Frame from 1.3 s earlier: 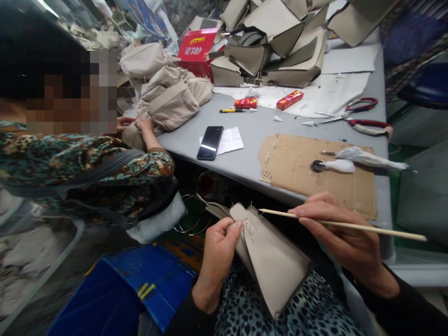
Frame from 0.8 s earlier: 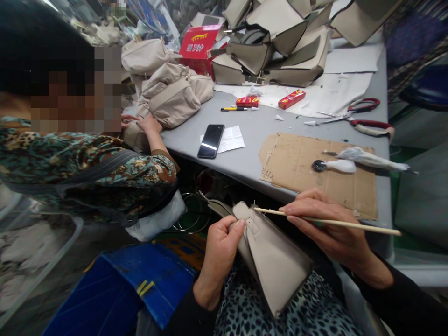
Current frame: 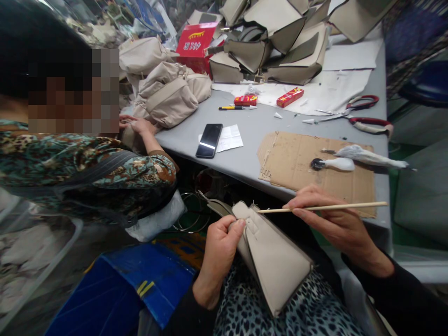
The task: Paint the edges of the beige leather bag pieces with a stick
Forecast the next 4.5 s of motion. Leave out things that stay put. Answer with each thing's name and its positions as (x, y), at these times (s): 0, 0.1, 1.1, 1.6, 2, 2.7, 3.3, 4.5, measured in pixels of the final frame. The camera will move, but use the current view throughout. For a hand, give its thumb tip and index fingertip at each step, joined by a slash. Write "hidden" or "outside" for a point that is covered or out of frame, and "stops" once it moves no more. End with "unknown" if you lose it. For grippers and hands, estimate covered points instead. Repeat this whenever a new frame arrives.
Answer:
thin wooden stick: (322, 207) (317, 207) (303, 222) (302, 226) (305, 228) (304, 176) (293, 167) (293, 167)
beige leather bag piece: (271, 255) (271, 255) (271, 255) (271, 256) (271, 256) (261, 254) (249, 266) (254, 288)
left hand: (243, 221)/(240, 236) (243, 220)/(240, 235) (243, 220)/(238, 236) (243, 220)/(239, 236) (243, 220)/(239, 236) (235, 221)/(234, 233) (224, 221)/(221, 232) (238, 236)/(236, 246)
right hand: (295, 212)/(289, 210) (295, 211)/(288, 208) (287, 224)/(284, 221) (287, 229)/(284, 224) (289, 228)/(284, 225) (306, 176)/(292, 167) (280, 186)/(267, 180) (248, 236)/(246, 236)

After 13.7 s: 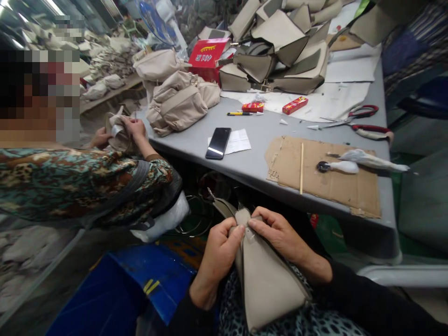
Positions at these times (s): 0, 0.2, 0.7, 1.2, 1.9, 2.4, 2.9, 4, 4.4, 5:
beige leather bag piece: (266, 271) (266, 271) (267, 271) (268, 271) (248, 235) (245, 230) (242, 226) (262, 271) stops
left hand: (245, 226)/(239, 239) (245, 226)/(242, 238) (249, 235)/(246, 240) (248, 232)/(247, 234) (254, 217)/(248, 217) unknown
right hand: (248, 220)/(256, 230) (248, 220)/(256, 230) (249, 222)/(256, 231) (252, 224)/(260, 228) (251, 218)/(258, 217) (273, 170)/(281, 174) (243, 222)/(247, 221) (245, 225)/(253, 230) (243, 224)/(251, 230) (244, 223)/(245, 224)

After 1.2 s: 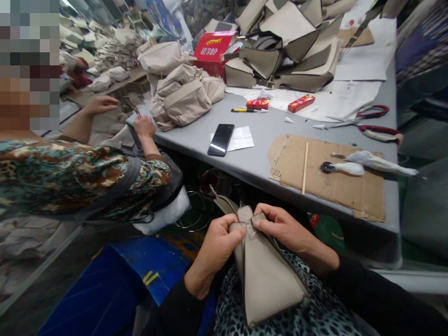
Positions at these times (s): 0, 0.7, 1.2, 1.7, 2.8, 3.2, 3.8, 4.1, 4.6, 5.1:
beige leather bag piece: (266, 269) (247, 233) (245, 228) (242, 223) (260, 268) stops
left hand: (248, 230)/(246, 231) (254, 215)/(248, 214) unknown
right hand: (252, 221)/(260, 226) (251, 216)/(258, 215) (276, 168)/(284, 173) (243, 219)/(247, 218) (245, 223)/(252, 228) (244, 222)/(251, 228) (244, 220)/(245, 222) (244, 222)/(245, 222) (244, 225)/(249, 224) (247, 224)/(251, 224)

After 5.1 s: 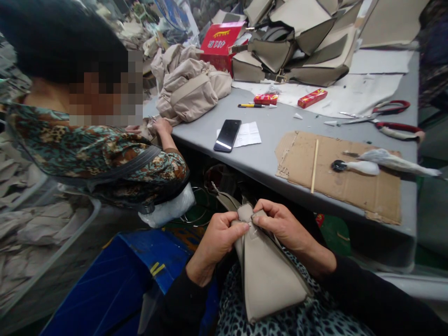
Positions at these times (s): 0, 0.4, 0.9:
right hand: (253, 221)/(257, 221) (252, 219)/(256, 219) (248, 222)/(245, 218)

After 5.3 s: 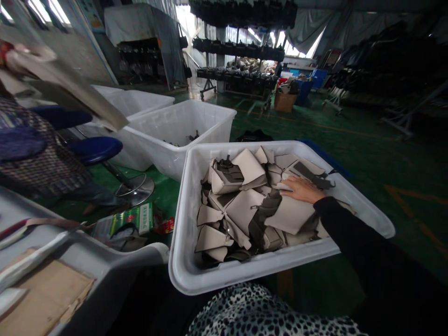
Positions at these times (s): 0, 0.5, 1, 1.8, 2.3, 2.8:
beige leather bag piece: (295, 201) (300, 201) hidden outside hidden hidden
right hand: (281, 193)/(281, 185) (313, 196)/(290, 174) unknown

